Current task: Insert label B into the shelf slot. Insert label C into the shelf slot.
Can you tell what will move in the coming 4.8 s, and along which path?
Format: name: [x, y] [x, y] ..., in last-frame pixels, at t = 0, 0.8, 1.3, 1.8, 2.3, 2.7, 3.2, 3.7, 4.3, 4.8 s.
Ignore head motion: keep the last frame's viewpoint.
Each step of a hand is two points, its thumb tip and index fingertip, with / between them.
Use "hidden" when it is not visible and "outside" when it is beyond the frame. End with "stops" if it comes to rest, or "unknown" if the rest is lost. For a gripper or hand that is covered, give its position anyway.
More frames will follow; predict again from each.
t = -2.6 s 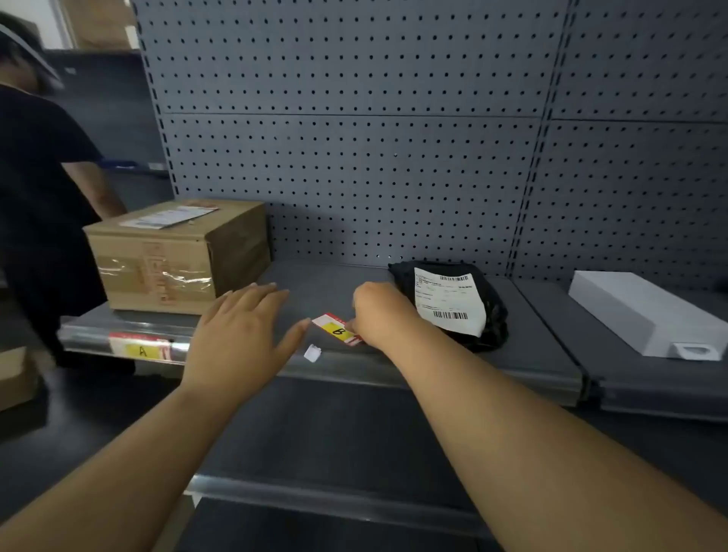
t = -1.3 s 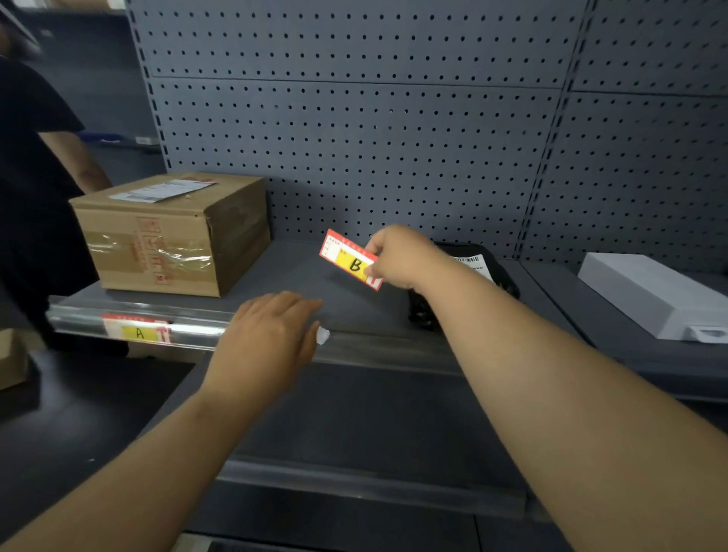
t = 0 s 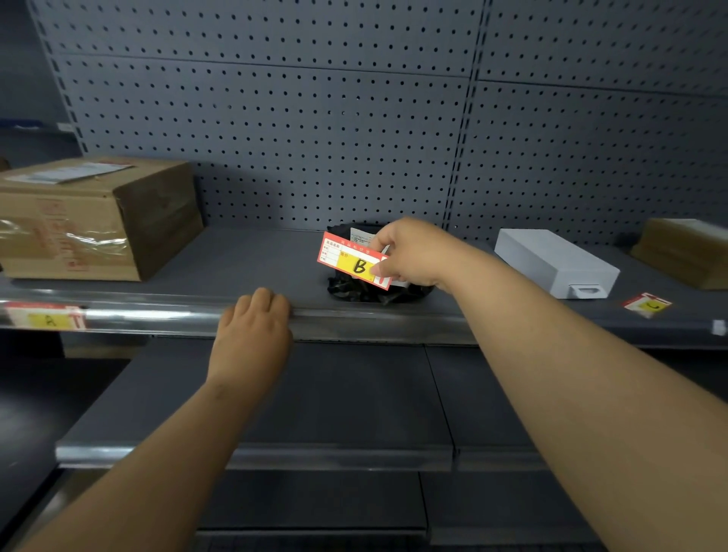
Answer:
red and yellow label B: [355, 262] [370, 296] [372, 314] [373, 317] [380, 318] stops
left hand: [265, 338]/[274, 324] [298, 353]/[309, 337] [298, 350]/[306, 337] [298, 349]/[306, 328] [300, 348]/[308, 324] [299, 359]/[307, 327] [304, 363]/[312, 324] [340, 319]/[345, 290] [606, 300]/[565, 291] [613, 329]/[583, 312]
right hand: [372, 272]/[363, 263] [398, 289]/[376, 277] [401, 304]/[391, 303] [401, 305]/[395, 305] [409, 304]/[400, 301] [409, 303]/[403, 301] [410, 302]/[404, 289] [471, 284]/[466, 271] [716, 276]/[703, 258] [708, 293]/[690, 270]

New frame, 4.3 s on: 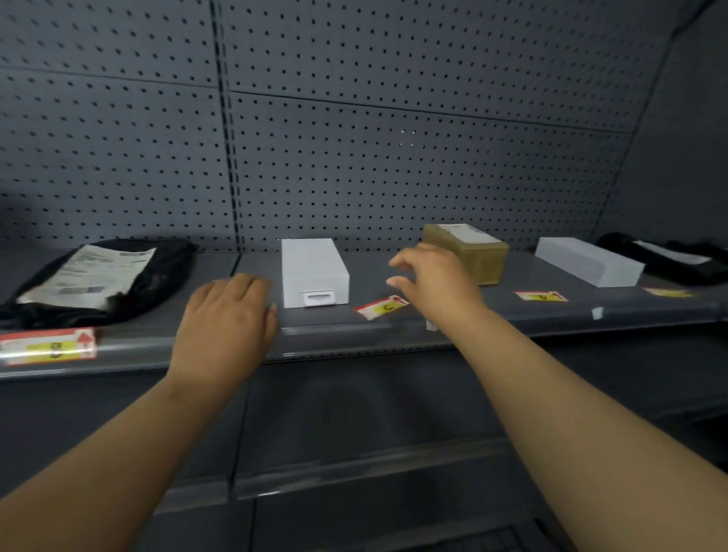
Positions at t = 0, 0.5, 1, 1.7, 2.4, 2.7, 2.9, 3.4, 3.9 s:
red and yellow label C: [382, 306] [382, 306] [380, 308] [383, 305] [391, 292] [401, 281] [406, 277] [406, 278] [418, 280]
left hand: [268, 308]/[254, 301] [298, 336]/[286, 320] [294, 323]/[281, 314] [291, 321]/[281, 312] [286, 365]/[298, 328] [331, 365]/[342, 334] [337, 346]/[340, 335] [393, 336]/[413, 304] [415, 330]/[424, 305]
right hand: [390, 276]/[390, 260] [412, 292]/[408, 271] [391, 309]/[399, 298] [387, 311]/[407, 312] [401, 285]/[400, 282] [411, 271]/[412, 267] [416, 266]/[418, 263] [416, 267]/[418, 263] [429, 269]/[431, 266]

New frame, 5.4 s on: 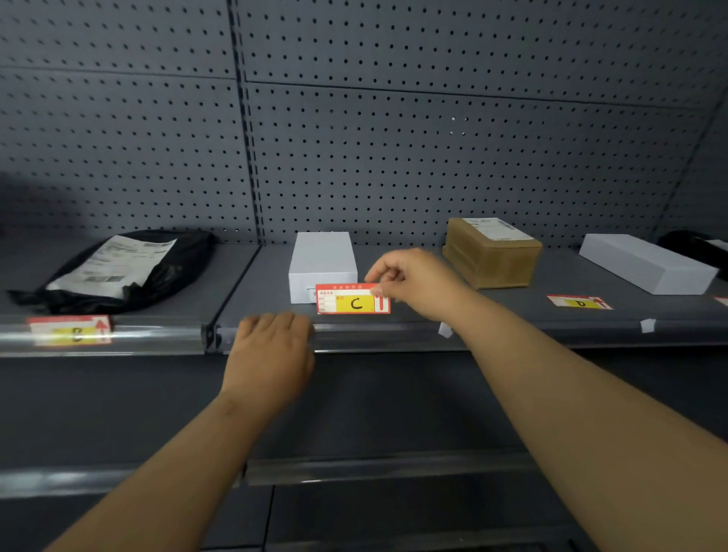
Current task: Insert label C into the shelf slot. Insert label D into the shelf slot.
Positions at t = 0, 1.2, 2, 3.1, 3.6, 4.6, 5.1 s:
red and yellow label C: [353, 299] [326, 326] stops
left hand: [293, 355]/[294, 347] [259, 378]/[286, 335] [253, 394]/[286, 336] [251, 396]/[284, 336] [277, 385]/[301, 332] [554, 323]/[540, 295] [578, 303]/[553, 289]
right hand: [371, 290]/[365, 284] [349, 311]/[351, 311] [348, 312]/[351, 311] [347, 314]/[339, 303] [369, 303]/[359, 285] [634, 283]/[618, 262] [640, 282]/[624, 262]

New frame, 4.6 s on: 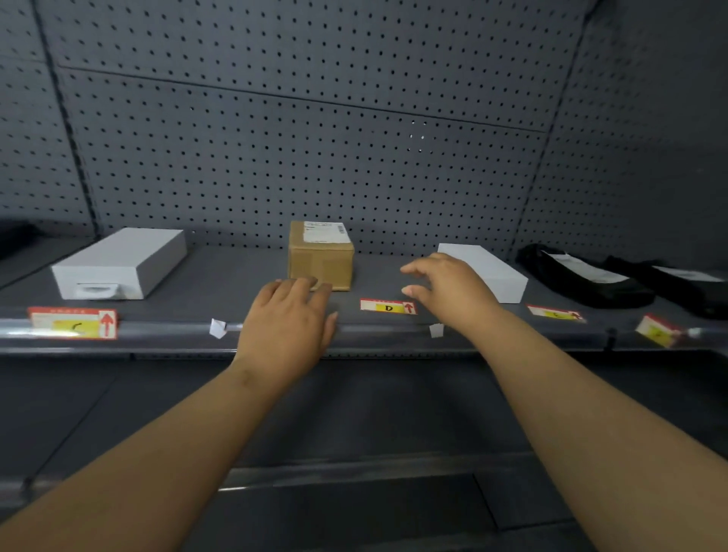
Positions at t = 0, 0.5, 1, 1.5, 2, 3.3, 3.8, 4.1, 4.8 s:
red and yellow label D: [388, 306] [388, 306] [386, 306] [384, 308] [386, 290] [356, 291] [328, 312] [324, 320] [326, 329]
left hand: [323, 325]/[315, 296] [349, 305]/[334, 290] [340, 305]/[324, 292] [329, 302]/[313, 289] [316, 330]/[310, 317] [271, 341]/[264, 339] [273, 357]/[271, 340] [272, 358]/[272, 340] [275, 355]/[284, 320]
right hand: [403, 286]/[400, 265] [421, 286]/[418, 266] [406, 307]/[411, 295] [398, 313]/[412, 313] [400, 280]/[401, 273] [374, 280]/[373, 275] [346, 303]/[342, 299] [343, 313]/[342, 309] [341, 317]/[345, 318]

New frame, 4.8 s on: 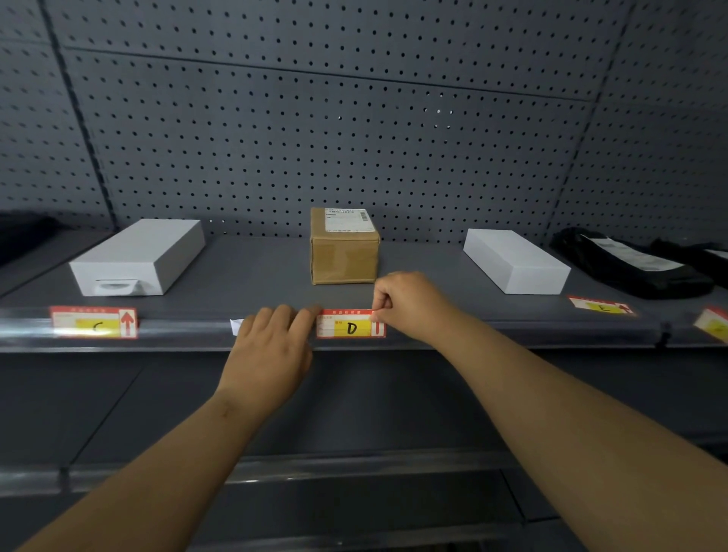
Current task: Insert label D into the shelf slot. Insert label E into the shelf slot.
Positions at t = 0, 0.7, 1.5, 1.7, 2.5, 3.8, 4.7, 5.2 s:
red and yellow label D: [351, 324] [352, 324] [312, 323] stops
red and yellow label E: [602, 306] [602, 306] [602, 306] [601, 306] [598, 305] [592, 282] [558, 307] [551, 309]
left hand: [301, 354]/[308, 316] [299, 360]/[308, 317] [368, 321]/[354, 295] [421, 313]/[404, 290] [568, 309]/[529, 298] [528, 352]/[508, 335] [512, 355]/[509, 345] [527, 349]/[509, 343]
right hand: [370, 314]/[374, 315] [371, 315]/[373, 309] [444, 285]/[449, 267] [507, 283]/[511, 267] [608, 306]/[612, 296] [608, 292]/[599, 281] [578, 309]/[556, 295] [578, 307]/[558, 296]

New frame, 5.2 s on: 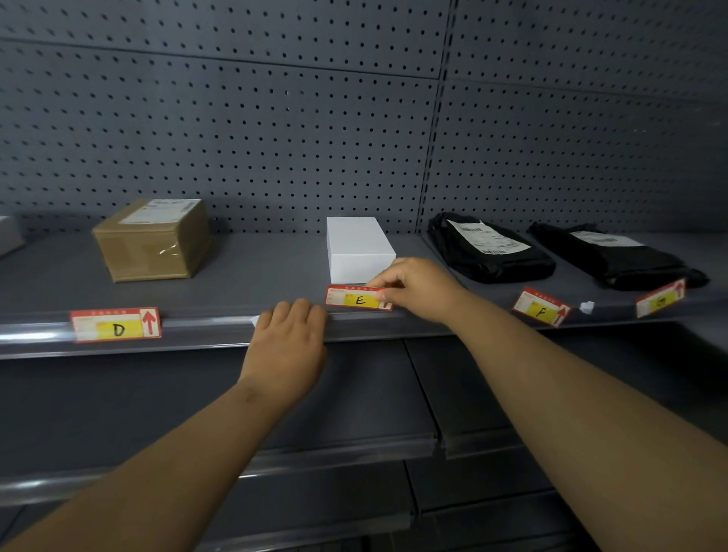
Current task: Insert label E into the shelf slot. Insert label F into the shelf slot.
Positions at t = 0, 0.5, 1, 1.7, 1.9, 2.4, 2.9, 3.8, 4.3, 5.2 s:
red and yellow label E: [359, 298] [350, 304] [366, 314] [364, 300] [356, 298] [369, 313] stops
left hand: [310, 342]/[308, 337] [309, 344]/[309, 334] [299, 350]/[305, 334] [309, 343]/[311, 332] [302, 359]/[311, 333] [302, 354]/[314, 327] [298, 368]/[328, 327] [295, 365]/[328, 324] [333, 356]/[347, 321] [504, 279]/[498, 255]
right hand: [378, 295]/[366, 285] [371, 304]/[368, 299] [382, 307]/[383, 304] [384, 297]/[384, 295] [376, 297]/[378, 295] [384, 306]/[387, 305] [383, 306]/[384, 304] [384, 306]/[384, 302] [415, 287]/[416, 277] [551, 301]/[549, 282]

